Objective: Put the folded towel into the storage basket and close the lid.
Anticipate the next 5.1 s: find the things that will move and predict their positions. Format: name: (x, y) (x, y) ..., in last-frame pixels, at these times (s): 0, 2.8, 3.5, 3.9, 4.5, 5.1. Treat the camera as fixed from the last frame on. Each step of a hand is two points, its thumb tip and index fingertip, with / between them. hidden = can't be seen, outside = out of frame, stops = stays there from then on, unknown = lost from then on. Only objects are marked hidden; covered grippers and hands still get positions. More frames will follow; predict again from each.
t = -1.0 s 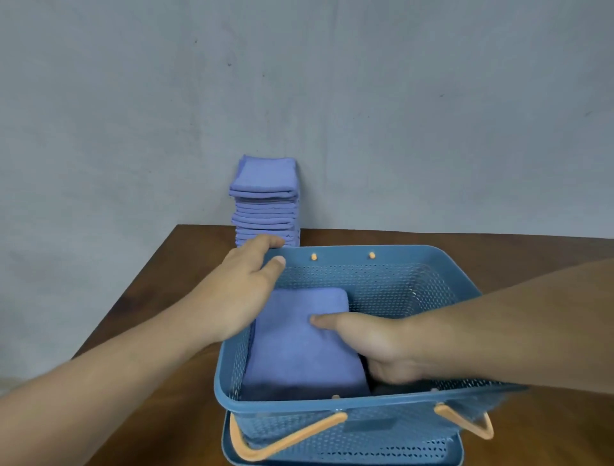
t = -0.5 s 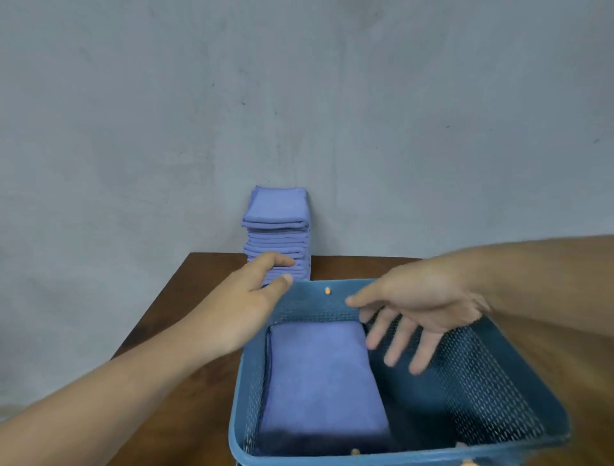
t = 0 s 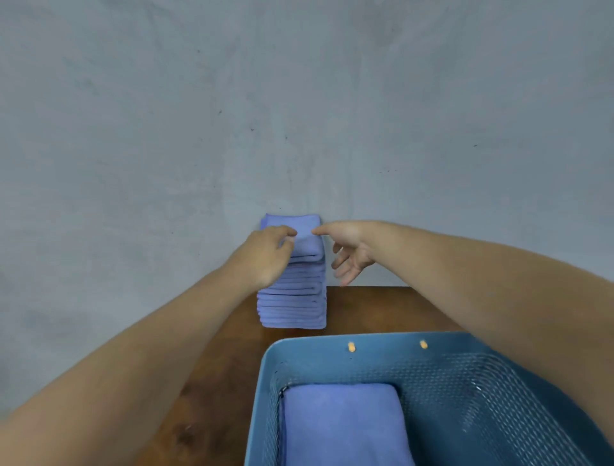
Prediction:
bunch of folded purple towels: (296, 240) (456, 410) (457, 455) (465, 440) stops
left hand: (289, 239)/(294, 234) (458, 403)/(425, 385) (432, 443)/(409, 366) outside/(377, 398) outside/(383, 381) (295, 273)/(291, 257)
right hand: (309, 236)/(338, 256) (482, 334)/(478, 285) outside/(421, 409) outside/(385, 412) outside/(390, 392) (337, 269)/(342, 275)

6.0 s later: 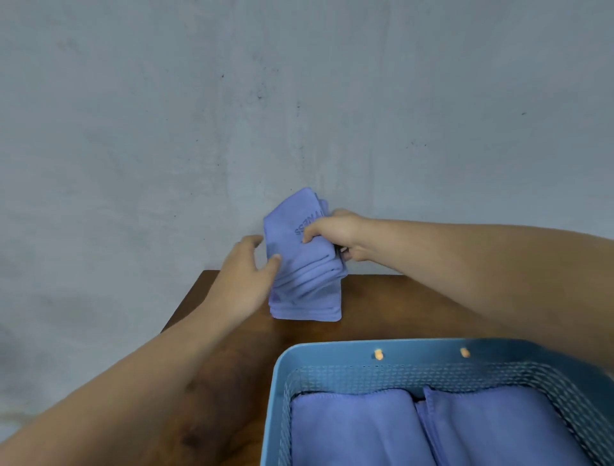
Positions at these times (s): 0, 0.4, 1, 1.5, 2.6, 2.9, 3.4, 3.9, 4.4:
bunch of folded purple towels with lettering: (302, 245) (333, 175) (408, 381) (360, 449) (356, 432) stops
bunch of folded purple towels: (306, 306) (306, 306) (306, 306) (306, 306) (306, 306) (306, 306) (308, 286) (350, 219) (492, 262)
left hand: (278, 254)/(259, 236) (239, 131)/(293, 180) (401, 362)/(390, 345) (435, 459)/(416, 334) (412, 390)/(414, 352) (297, 270)/(300, 271) (296, 290)/(287, 278) (304, 219)/(279, 220) (497, 241)/(434, 226)
right hand: (302, 240)/(312, 235) (363, 190)/(343, 146) (468, 384)/(423, 397) (394, 445)/outside (386, 270)/(387, 270) (336, 279)/(351, 281) (318, 283)/(326, 288) (362, 203)/(366, 199) (561, 248)/(529, 256)

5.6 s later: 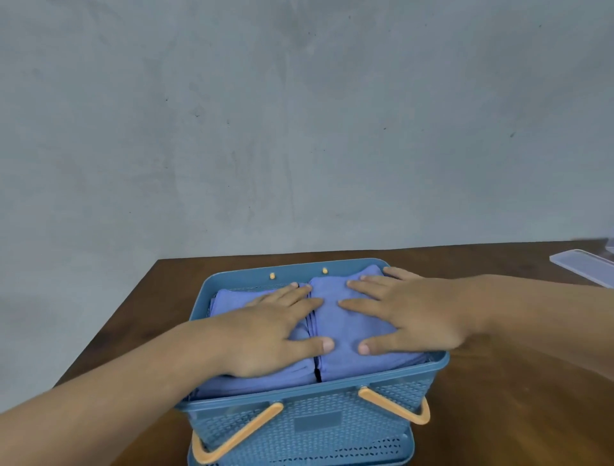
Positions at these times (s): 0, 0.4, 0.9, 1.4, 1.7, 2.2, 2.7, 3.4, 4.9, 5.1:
blue basket with orange handles: (312, 365) (312, 365) (304, 358) (308, 265) (310, 253) (310, 260) stops
blue perforated basket lid: (307, 456) (307, 456) (307, 456) (307, 456) (307, 456) (307, 456) (306, 403) (311, 120) (309, 217) (307, 220)
left hand: (328, 341)/(322, 294) (321, 341)/(312, 292) (214, 295)/(226, 292) (210, 189)/(223, 192) (234, 191)/(243, 192) (227, 224)/(238, 223) (225, 353)/(221, 368) (212, 90)/(223, 109) (255, 227)/(251, 222) (266, 217)/(255, 209)
right hand: (359, 345)/(338, 295) (358, 334)/(344, 289) (387, 287)/(370, 298) (379, 188)/(356, 207) (364, 200)/(347, 211) (376, 213)/(356, 219) (378, 326)/(381, 338) (387, 101)/(374, 109) (355, 228)/(356, 219) (339, 224)/(341, 219)

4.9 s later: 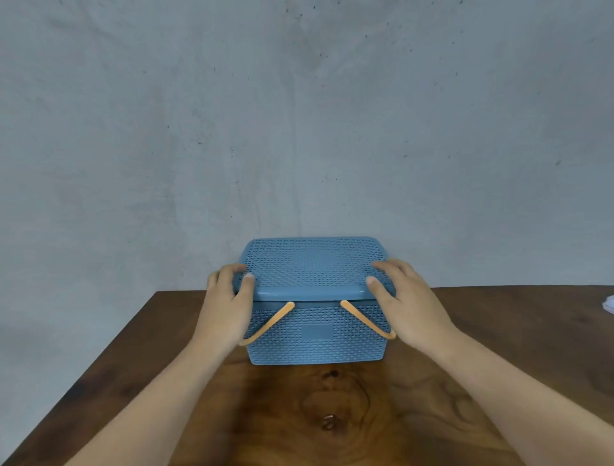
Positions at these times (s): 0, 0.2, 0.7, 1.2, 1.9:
blue basket with orange handles: (315, 315) (315, 315) (314, 314) (253, 308) (174, 297)
blue perforated basket lid: (313, 266) (311, 267) (311, 267) (251, 263) (172, 256)
left hand: (251, 271)/(249, 263) (266, 256)/(257, 245) (235, 263)/(247, 253) (169, 372)/(154, 361) (169, 375)/(155, 362)
right hand: (369, 276)/(371, 262) (350, 270)/(354, 260) (336, 287)/(350, 261) (261, 284)/(287, 259) (168, 274)/(212, 254)

